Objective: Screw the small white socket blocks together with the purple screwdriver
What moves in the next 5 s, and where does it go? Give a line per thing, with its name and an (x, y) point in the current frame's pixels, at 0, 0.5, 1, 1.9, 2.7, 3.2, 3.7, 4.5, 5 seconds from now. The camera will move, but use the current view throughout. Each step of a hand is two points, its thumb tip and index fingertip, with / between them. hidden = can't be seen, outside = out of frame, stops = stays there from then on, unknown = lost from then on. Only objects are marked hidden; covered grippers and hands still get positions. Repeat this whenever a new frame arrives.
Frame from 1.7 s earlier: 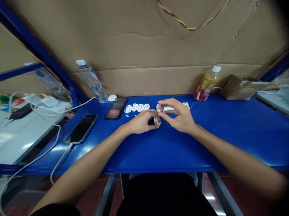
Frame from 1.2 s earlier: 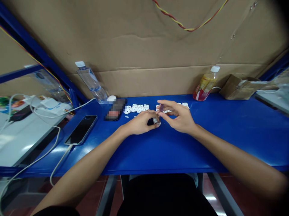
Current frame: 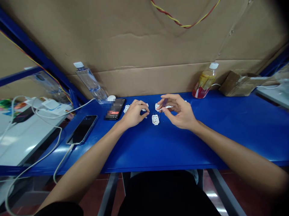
purple screwdriver: (163, 106) (161, 108) (158, 111) stops
left hand: (148, 112)/(149, 113) (151, 118)/(155, 114) (155, 124)/(155, 124) (157, 125)/(157, 126) stops
right hand: (163, 110)/(161, 97) (161, 112)/(159, 100) (158, 115)/(156, 103) (159, 113)/(154, 100) (158, 114)/(154, 103) (159, 115)/(155, 104) (159, 115)/(154, 101) (159, 116)/(154, 104) (160, 115)/(154, 103)

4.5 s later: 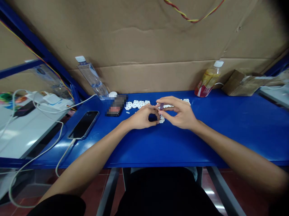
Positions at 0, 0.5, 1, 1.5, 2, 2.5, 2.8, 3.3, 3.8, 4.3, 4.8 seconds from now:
purple screwdriver: (161, 110) (162, 109) (164, 107) (163, 107) (163, 108) (162, 109) (163, 107) (166, 103) (164, 105) (164, 107) (161, 108)
right hand: (161, 113)/(157, 101) (162, 112)/(157, 100) (164, 110)/(161, 98) (162, 111)/(158, 99) (162, 112)/(157, 100) (162, 112)/(157, 101) (162, 112)/(157, 98) (165, 107)/(162, 96) (163, 110)/(159, 100) (163, 110)/(159, 100) (161, 111)/(156, 100)

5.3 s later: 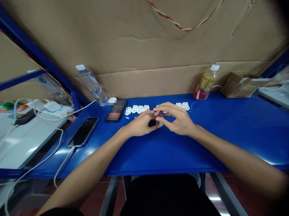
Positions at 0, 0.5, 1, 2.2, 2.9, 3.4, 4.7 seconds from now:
purple screwdriver: (161, 115) (160, 113) (160, 113) (164, 115) (165, 119) stops
left hand: (160, 125)/(161, 123) (158, 125)/(159, 124) (158, 125)/(160, 125) (157, 123)/(156, 124) (157, 122)/(154, 123) (157, 121)/(157, 122) (154, 113)/(154, 113)
right hand: (159, 118)/(153, 109) (160, 116)/(155, 106) (160, 117)/(154, 106) (162, 119)/(158, 117) (160, 123)/(162, 126) (160, 121)/(161, 124) (160, 117)/(157, 118)

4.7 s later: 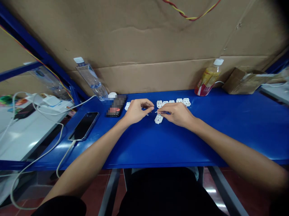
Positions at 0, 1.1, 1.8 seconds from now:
left hand: (155, 108)/(154, 108) (152, 113)/(153, 114) (150, 114)/(150, 118)

